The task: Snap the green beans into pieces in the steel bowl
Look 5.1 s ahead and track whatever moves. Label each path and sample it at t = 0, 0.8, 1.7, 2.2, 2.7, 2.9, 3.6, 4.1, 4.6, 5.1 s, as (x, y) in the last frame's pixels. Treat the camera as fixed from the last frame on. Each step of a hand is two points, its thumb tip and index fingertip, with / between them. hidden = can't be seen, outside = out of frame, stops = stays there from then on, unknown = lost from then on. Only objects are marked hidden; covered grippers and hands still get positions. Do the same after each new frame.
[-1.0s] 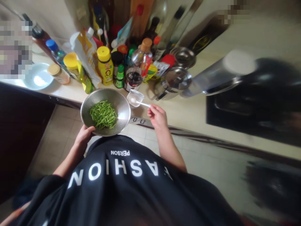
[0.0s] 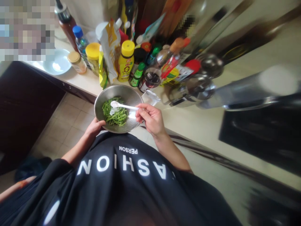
steel bowl: (119, 109) (113, 108) (118, 113) (98, 122) (88, 119) (88, 122) (80, 116) (67, 107) (62, 98) (62, 97)
green beans: (115, 112) (111, 110) (112, 116) (99, 126) (92, 125) (93, 128) (87, 127) (77, 115) (69, 103) (75, 105)
white plastic spoon: (125, 106) (152, 105) (154, 109) hidden hidden hidden hidden hidden hidden hidden
white seasoning box lid: (152, 96) (152, 95) (149, 104) (149, 104) hidden hidden hidden hidden hidden hidden
left hand: (107, 124)/(108, 117) (103, 123)/(103, 119) (105, 130)/(106, 121) (94, 143)/(94, 135) (88, 142)/(87, 135) (85, 146)/(85, 138) (79, 139)/(78, 134) (69, 133)/(67, 123) (67, 121)/(62, 113) (70, 121)/(66, 115)
right hand: (138, 108)/(136, 107) (152, 107)/(156, 103) (115, 128)/(103, 109) (103, 131)/(91, 119) (90, 128)/(85, 122) (102, 138)/(85, 127) (82, 128)/(78, 129) (84, 122)/(71, 121) (66, 115)/(52, 101) (59, 109)/(62, 105)

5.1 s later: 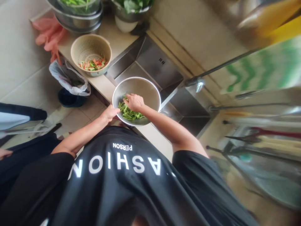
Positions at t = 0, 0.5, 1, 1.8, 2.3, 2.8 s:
green beans: (130, 109) (131, 105) (133, 106) (133, 105) (132, 105) (136, 104)
right hand: (124, 101)/(125, 99) (127, 109)/(123, 106) (125, 106)/(126, 92) (135, 115)/(127, 108) (134, 110)/(131, 98) (123, 100)/(124, 100)

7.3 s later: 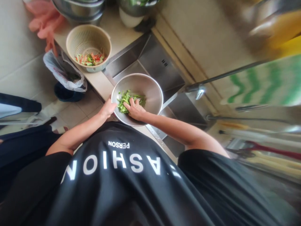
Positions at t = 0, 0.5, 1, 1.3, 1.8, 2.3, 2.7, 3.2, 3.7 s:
right hand: (129, 112)/(124, 103) (125, 98)/(130, 90) (126, 98)/(129, 94) (129, 113)/(125, 103) (123, 102)/(127, 91) (129, 108)/(131, 97) (129, 99)/(127, 97) (121, 103)/(119, 97) (129, 104)/(134, 93)

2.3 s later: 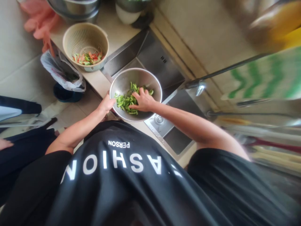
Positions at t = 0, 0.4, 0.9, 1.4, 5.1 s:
steel bowl: (136, 95) (137, 96) (138, 96) (137, 97) (139, 101)
left hand: (117, 102)/(121, 94) (118, 102)/(122, 93) (119, 102)/(124, 93) (119, 102)/(123, 94) (119, 96)/(122, 87)
right hand: (128, 107)/(130, 96) (128, 98)/(127, 96) (121, 102)/(118, 96) (129, 103)/(133, 92) (122, 108)/(121, 102)

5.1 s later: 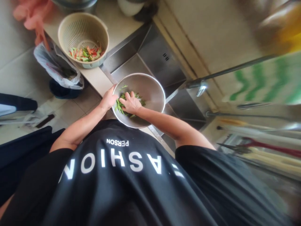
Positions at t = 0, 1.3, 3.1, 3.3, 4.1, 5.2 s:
right hand: (121, 106)/(120, 100) (131, 116)/(125, 106) (124, 106)/(123, 101) (128, 98)/(131, 93) (129, 115)/(130, 102) (124, 100)/(121, 98)

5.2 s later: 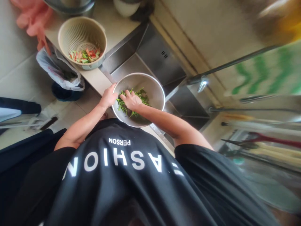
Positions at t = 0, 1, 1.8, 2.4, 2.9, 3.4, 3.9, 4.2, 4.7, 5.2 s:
green beans: (132, 101) (131, 99) (130, 106) (130, 100) (130, 104) (127, 105) (128, 106) (130, 105) (126, 103) (128, 105)
right hand: (125, 100)/(121, 97) (123, 101)/(129, 86) (128, 115)/(125, 106) (120, 105)/(122, 91) (129, 107)/(133, 99) (126, 101)/(127, 94) (123, 101)/(122, 99) (129, 108)/(134, 97) (127, 101)/(130, 98) (121, 105)/(119, 100)

